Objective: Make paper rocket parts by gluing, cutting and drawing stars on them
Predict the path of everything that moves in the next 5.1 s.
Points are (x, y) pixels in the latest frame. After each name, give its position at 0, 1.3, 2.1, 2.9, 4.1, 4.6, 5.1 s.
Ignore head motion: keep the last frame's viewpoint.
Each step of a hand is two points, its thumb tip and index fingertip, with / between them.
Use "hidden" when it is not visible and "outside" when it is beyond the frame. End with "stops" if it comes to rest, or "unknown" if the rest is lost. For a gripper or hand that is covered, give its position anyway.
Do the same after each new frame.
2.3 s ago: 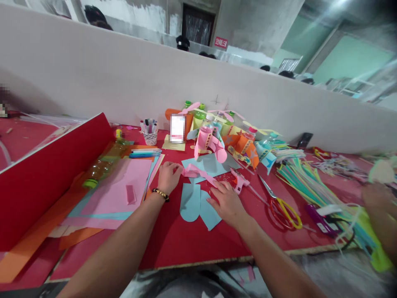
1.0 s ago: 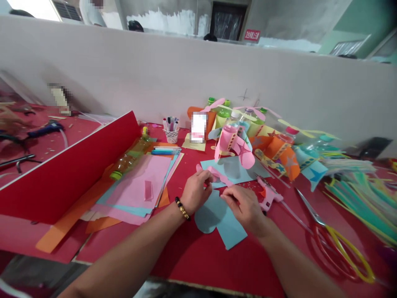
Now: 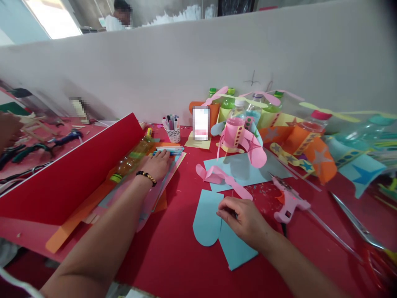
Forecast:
blue gel pen: (171, 153) (170, 158) (212, 188) (216, 203) (244, 189) (243, 190) (242, 191)
clear pen cap: hidden hidden (204, 175) (205, 196) (208, 195) (217, 207) (218, 208)
left hand: (171, 160)/(170, 153) (166, 161)/(167, 161) (215, 194)/(212, 186) (212, 201)/(213, 199) (211, 192)/(212, 202) (219, 206)/(219, 215) (223, 209)/(219, 215)
right hand: (219, 211)/(222, 217) (228, 197)/(229, 204) (218, 212)/(217, 205) (221, 211)/(229, 220) (243, 192)/(243, 196) (235, 193)/(236, 193) (232, 193)/(233, 195)

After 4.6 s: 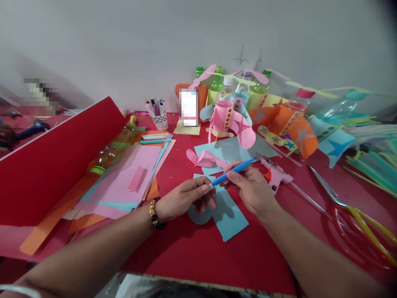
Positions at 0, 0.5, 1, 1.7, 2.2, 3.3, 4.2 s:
blue gel pen: (234, 171) (232, 173) (230, 173) (240, 174) (246, 172) (239, 181) (227, 186)
clear pen cap: (210, 187) (210, 189) (211, 190) (232, 192) (249, 188) (263, 180) (243, 185)
rounded pink paper cutout: (197, 158) (197, 158) (197, 158) (197, 158) (197, 158) (202, 182) (201, 183)
left hand: (212, 185)/(211, 195) (216, 188)/(211, 195) (218, 189)/(211, 197) (202, 177)/(202, 185) (194, 174)/(201, 166) (204, 189)/(204, 183) (202, 191)/(206, 183)
right hand: (227, 172)/(227, 172) (224, 172)/(224, 174) (221, 175)/(222, 177) (224, 179)/(231, 178) (231, 170)/(236, 172) (224, 178)/(222, 181) (211, 187)/(212, 186)

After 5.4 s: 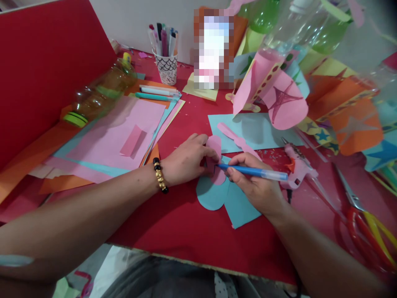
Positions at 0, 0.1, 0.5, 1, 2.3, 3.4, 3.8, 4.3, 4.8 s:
clear pen cap: (276, 175) (275, 176) (275, 177) (282, 177) (278, 175) (273, 181) (282, 177) (285, 175) (282, 175)
right hand: (230, 169)/(230, 167) (229, 169)/(230, 168) (229, 170)/(230, 170) (231, 172)/(235, 176) (230, 169)/(232, 171) (226, 175)/(227, 174) (232, 173)/(235, 177) (235, 168)/(236, 170) (233, 168)/(235, 170)

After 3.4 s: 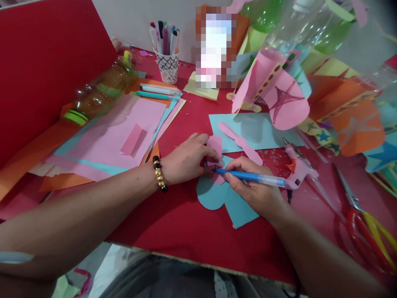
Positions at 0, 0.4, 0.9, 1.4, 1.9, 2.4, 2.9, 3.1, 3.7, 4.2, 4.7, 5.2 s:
blue gel pen: (249, 176) (257, 176) (259, 172) (257, 172) (255, 176) (252, 178) (253, 176) (252, 176) (251, 179) (261, 176) (255, 176) (253, 174)
clear pen cap: (274, 181) (283, 177) (286, 175) (282, 175) (279, 179) (276, 181) (279, 180) (276, 179) (275, 182) (290, 179) (280, 178) (278, 178)
right hand: (226, 174)/(227, 174) (232, 173)/(235, 177) (236, 168)/(237, 170) (234, 168)/(235, 169) (230, 173)/(233, 176) (228, 175)/(230, 178) (229, 174)/(231, 174) (229, 174)/(229, 174) (227, 177)/(228, 179) (233, 173)/(235, 175) (230, 173)/(232, 176) (230, 172)/(231, 172)

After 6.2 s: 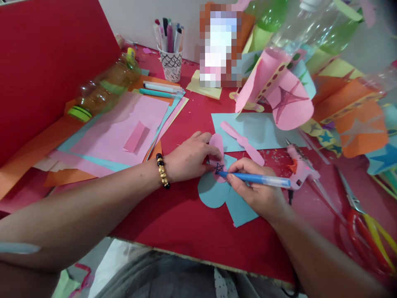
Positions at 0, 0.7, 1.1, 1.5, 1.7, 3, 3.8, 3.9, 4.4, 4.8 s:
blue gel pen: (254, 178) (257, 174) (262, 172) (259, 172) (261, 173) (260, 174) (257, 173) stops
clear pen cap: (279, 182) (282, 176) (289, 174) (284, 175) (288, 175) (285, 176) (283, 179) (282, 179) stops
right hand: (230, 174)/(230, 177) (233, 171)/(234, 174) (238, 167)/(238, 169) (236, 169)/(237, 171) (237, 171)/(239, 175) (235, 171)/(236, 174) (234, 170)/(233, 167) stops

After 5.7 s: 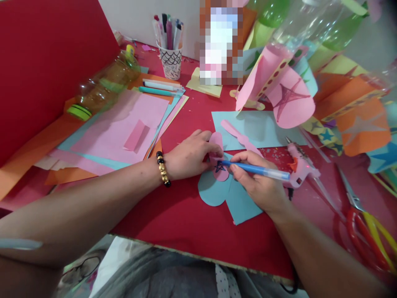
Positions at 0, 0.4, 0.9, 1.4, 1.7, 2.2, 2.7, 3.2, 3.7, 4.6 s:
clear pen cap: (279, 175) (284, 175) (280, 176) (277, 178) (282, 176) (283, 177) (285, 174) (286, 174) (288, 174) (284, 177)

